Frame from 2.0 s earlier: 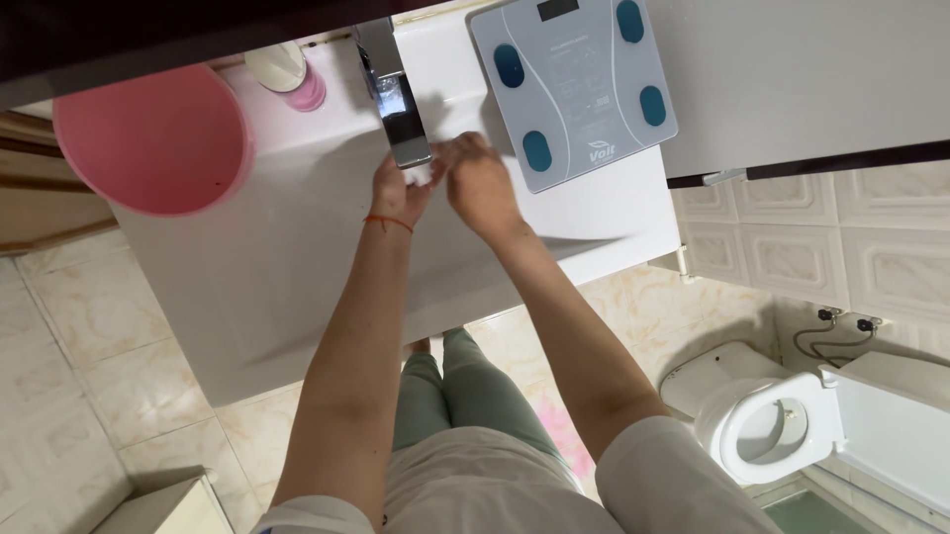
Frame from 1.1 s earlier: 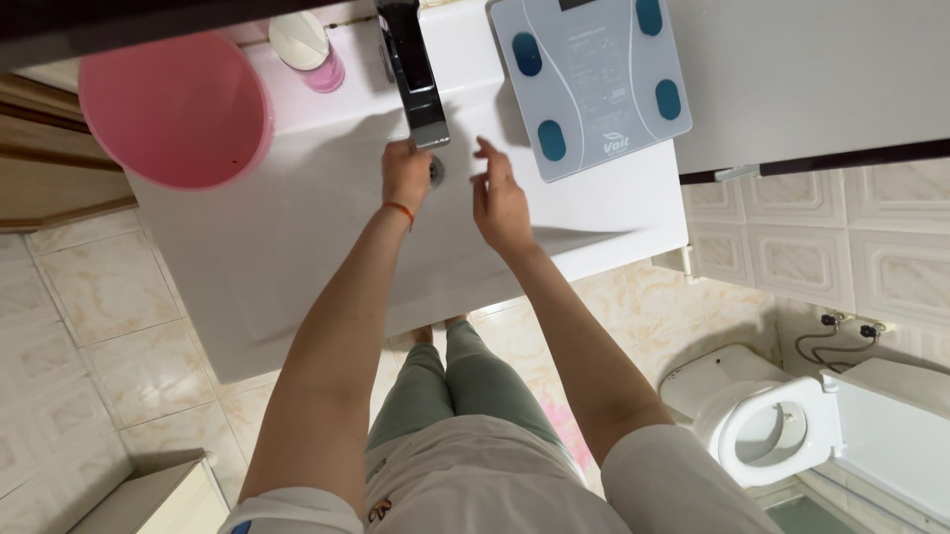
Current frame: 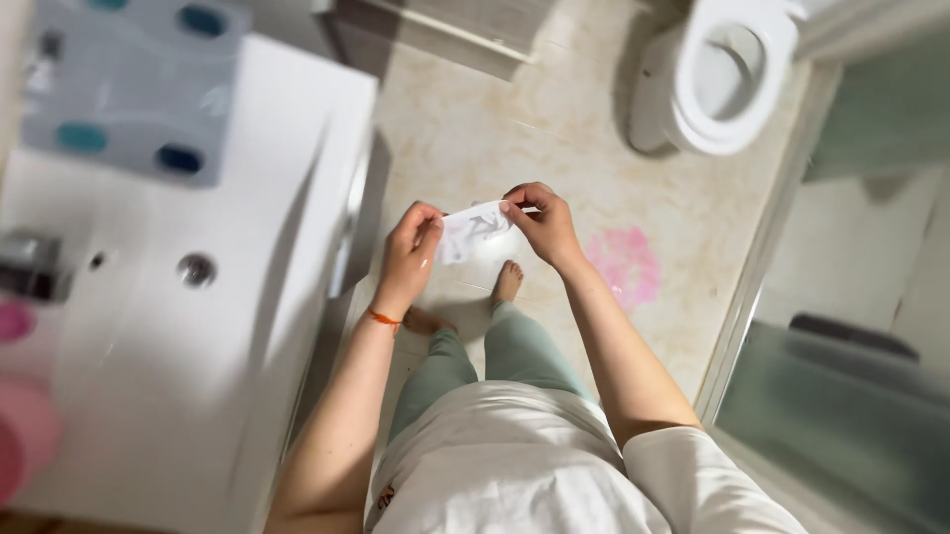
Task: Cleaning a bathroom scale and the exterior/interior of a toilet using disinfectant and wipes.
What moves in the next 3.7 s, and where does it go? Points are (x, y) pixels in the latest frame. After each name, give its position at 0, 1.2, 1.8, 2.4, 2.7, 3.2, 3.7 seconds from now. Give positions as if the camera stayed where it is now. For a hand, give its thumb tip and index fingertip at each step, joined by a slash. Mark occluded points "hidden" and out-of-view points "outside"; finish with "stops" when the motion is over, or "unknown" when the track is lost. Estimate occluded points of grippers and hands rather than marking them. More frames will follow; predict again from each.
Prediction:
white wet wipe: (473, 231) outside outside outside outside outside outside
left hand: (440, 223)/(442, 223) (711, 26)/(694, 32) outside outside outside outside outside
right hand: (506, 207)/(507, 205) outside outside outside outside outside (843, 31)/(826, 41)

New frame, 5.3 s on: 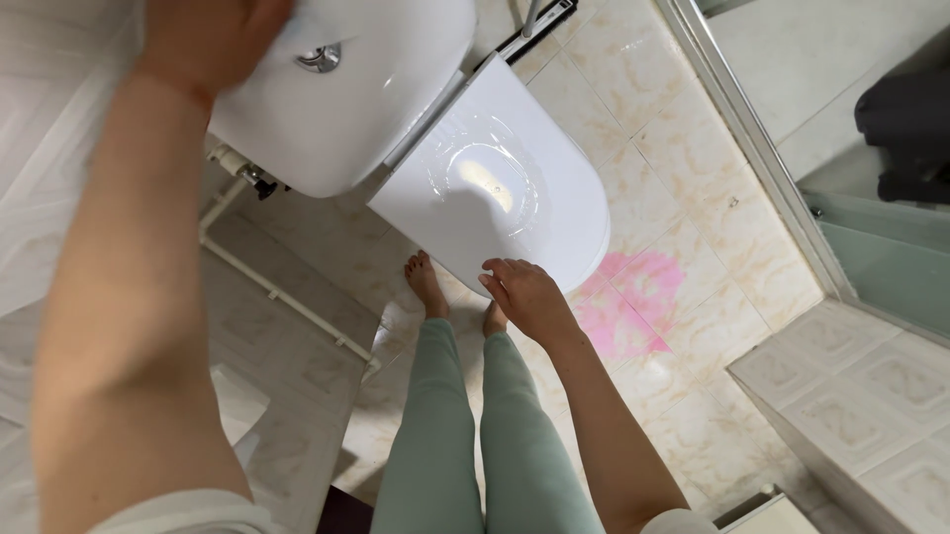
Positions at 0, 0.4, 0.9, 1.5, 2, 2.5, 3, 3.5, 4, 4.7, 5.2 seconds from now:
white wet wipe: (304, 27) (244, 169) (375, 205) (572, 211) (523, 130) (574, 261) (427, 136) (544, 238) (484, 244) (373, 255) (354, 286)
white toilet lid: (494, 181) (494, 181) (484, 185) (469, 189) (466, 196) (474, 184) (480, 194) (474, 191) (472, 194) (490, 200) (363, 110)
left hand: (265, 13)/outside (303, 157)/(251, 131) (431, 216)/(394, 190) (579, 266)/(586, 230) (541, 183)/(531, 133) (555, 280)/(582, 258) (450, 150)/(439, 120) (538, 283)/(551, 258) unknown
right hand: (484, 276)/(488, 270) (483, 268)/(488, 260) (540, 262)/(564, 245) (588, 281)/(577, 278) (582, 276)/(563, 273) (571, 296)/(560, 290) (572, 273)/(558, 277) (580, 279)/(562, 275) (576, 277)/(559, 274) (612, 313)/(579, 312) (380, 143)/(392, 158)

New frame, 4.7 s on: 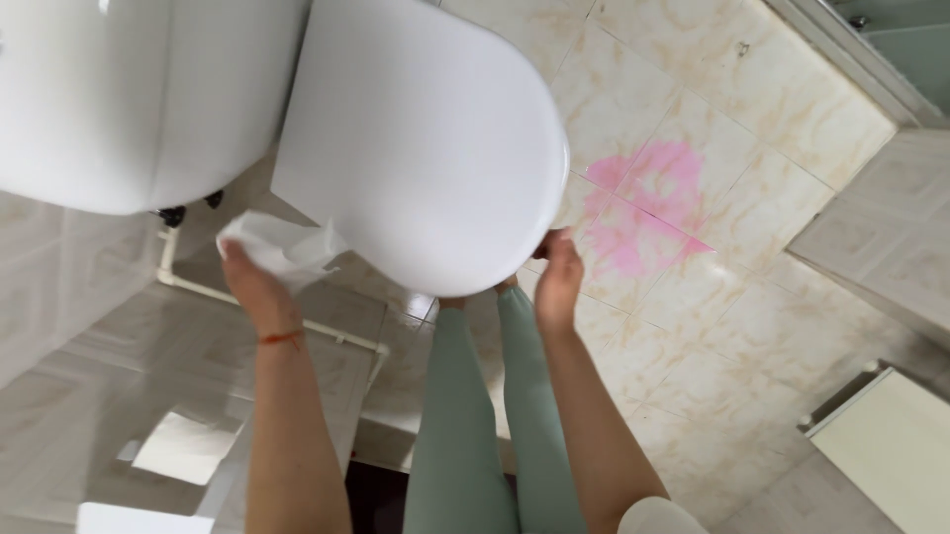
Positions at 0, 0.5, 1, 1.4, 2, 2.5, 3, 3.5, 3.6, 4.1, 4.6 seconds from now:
white wet wipe: (282, 248) (231, 292) outside (296, 96) (287, 81) (278, 65) (297, 144) (344, 98) (375, 49) (550, 196) (527, 74)
white toilet lid: (423, 145) (211, 88) (197, 99) stops
left hand: (229, 240)/(248, 230) (212, 303)/(196, 295) (242, 36)/outside (298, 113)/(298, 92) outside (275, 91)/(279, 51) (304, 163)/(295, 123) (373, 117)/(349, 80) (409, 72)/(389, 32) (542, 214)/(560, 189) (530, 103)/(537, 67)
right hand: (561, 234)/(528, 244) (22, 116)/(96, 132) (437, 177)/(438, 172) (548, 203)/(574, 176) (527, 205)/(558, 170) (532, 207)/(555, 174) (532, 203)/(558, 173) (535, 197)/(564, 167) (542, 200)/(570, 168) (565, 235)/(591, 183) (565, 231)/(587, 177)

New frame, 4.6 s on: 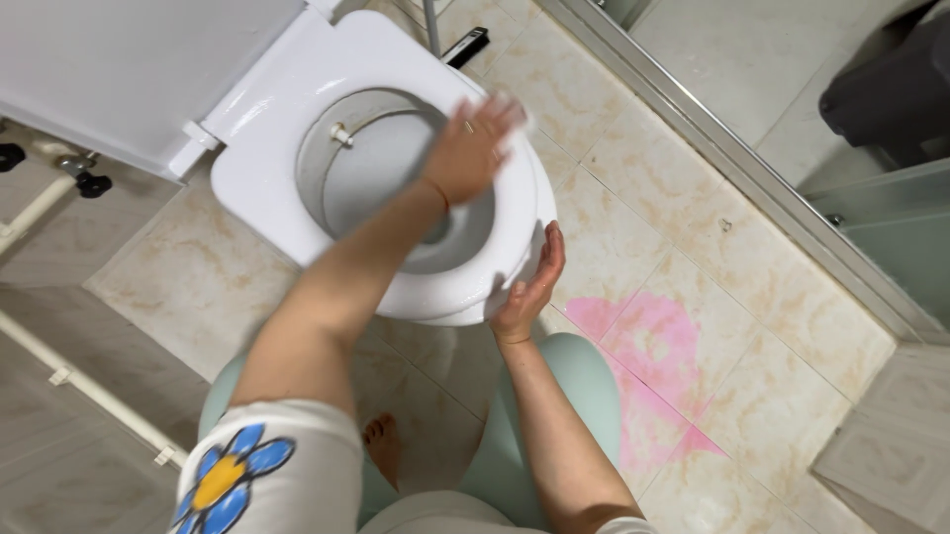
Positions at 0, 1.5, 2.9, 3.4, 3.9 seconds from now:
white wet wipe: (502, 122) (407, 45) hidden hidden (34, 17)
white toilet seat ring: (386, 175) (386, 175) hidden (143, 56) (143, 56)
left hand: (501, 157)/(513, 115) (420, 63)/(408, 40) unknown
right hand: (523, 282)/(559, 231) (522, 270)/(554, 241) (482, 113)/(490, 65) (515, 216)/(556, 186) (520, 216)/(555, 186)

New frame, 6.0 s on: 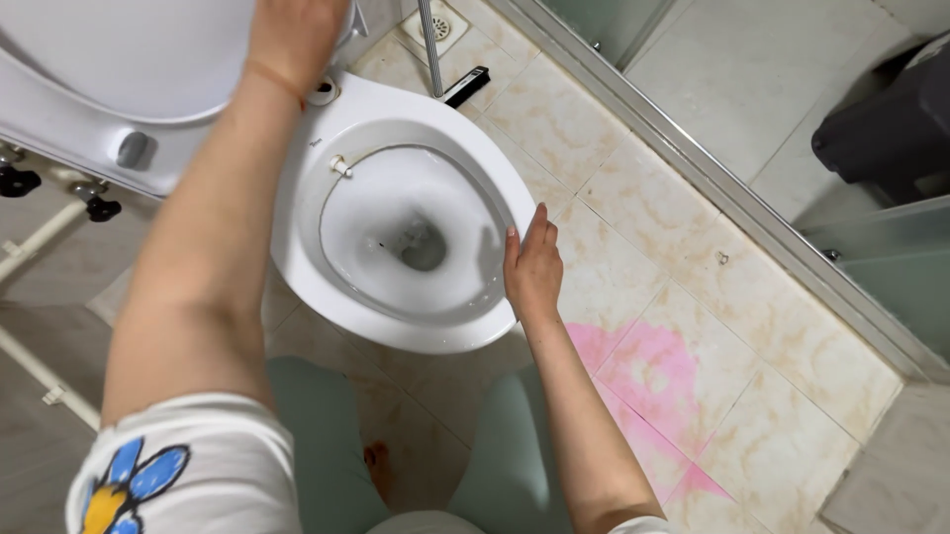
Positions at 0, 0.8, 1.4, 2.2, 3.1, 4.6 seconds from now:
white wet wipe: hidden (535, 175) (501, 324) (325, 110) hidden (485, 198)
left hand: (334, 26)/(342, 21) (532, 179)/(537, 176) (489, 335)/(491, 303) (314, 125)/(314, 107) (340, 244)/(338, 243) (474, 187)/(481, 186)
right hand: (514, 230)/(545, 206) (576, 245)/(589, 218) (541, 248)/(561, 231) (527, 248)/(554, 220) (521, 244)/(546, 217) (554, 234)/(547, 225)

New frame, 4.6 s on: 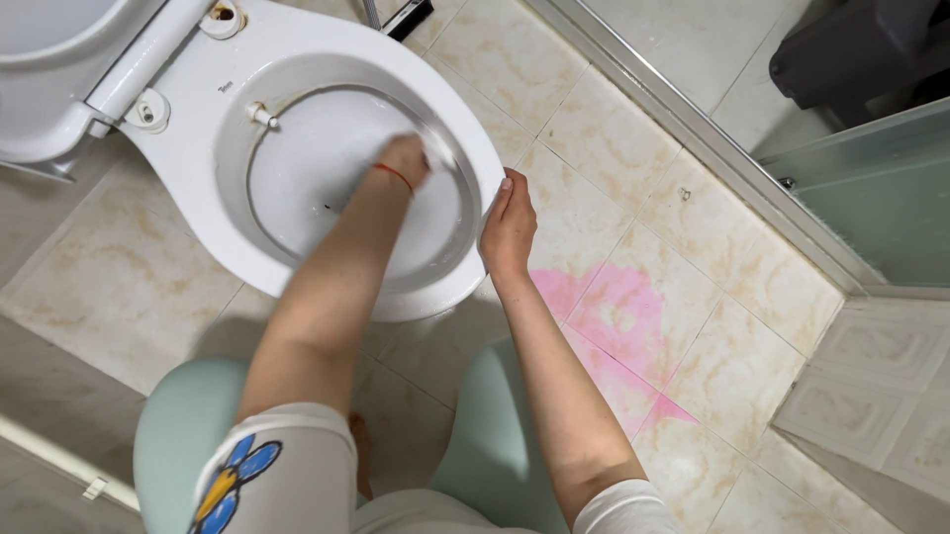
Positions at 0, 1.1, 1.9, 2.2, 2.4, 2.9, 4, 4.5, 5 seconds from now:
white wet wipe: (435, 148) (318, 252) (352, 203) (345, 205) (340, 202) hidden (459, 241) (401, 177) (411, 137)
left hand: (421, 136)/(429, 134) (342, 240)/(334, 231) (354, 209)/(341, 203) (322, 193)/(324, 195) (317, 199)/(315, 199) (333, 234)/(336, 232) (451, 245)/(453, 253) (393, 155)/(393, 154) (401, 131)/(391, 129)

